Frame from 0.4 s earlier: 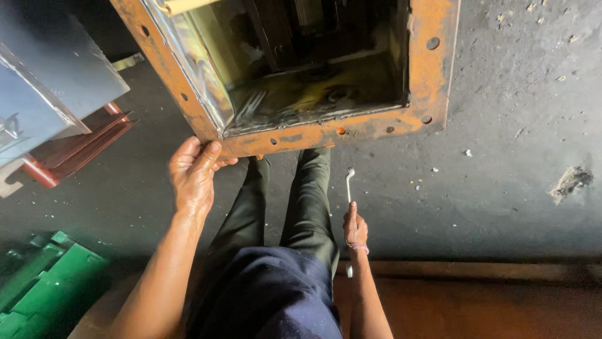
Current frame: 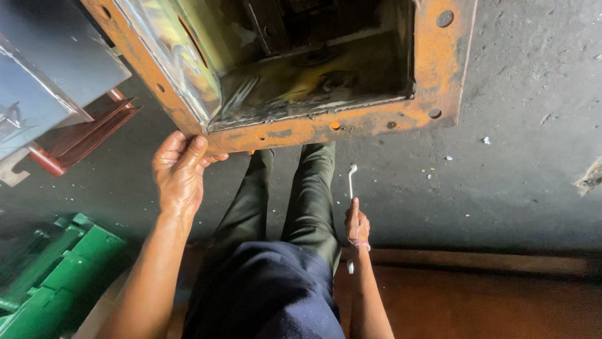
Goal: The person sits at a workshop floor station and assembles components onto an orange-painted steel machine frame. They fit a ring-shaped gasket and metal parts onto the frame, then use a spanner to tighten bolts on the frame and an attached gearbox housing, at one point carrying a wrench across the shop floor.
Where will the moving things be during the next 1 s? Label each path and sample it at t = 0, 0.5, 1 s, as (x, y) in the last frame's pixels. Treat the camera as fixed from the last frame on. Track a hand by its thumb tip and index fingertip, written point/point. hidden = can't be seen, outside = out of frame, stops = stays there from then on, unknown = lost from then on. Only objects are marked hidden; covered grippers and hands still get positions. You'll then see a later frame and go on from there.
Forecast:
silver ring spanner: (352, 196) (351, 193) (367, 179)
orange steel tank frame: (296, 61) (292, 31) outside
left hand: (201, 137)/(202, 132) (205, 133)/(207, 129) (242, 103)/(242, 108)
right hand: (356, 199)/(346, 220) (355, 195)/(346, 216) (371, 182)/(362, 202)

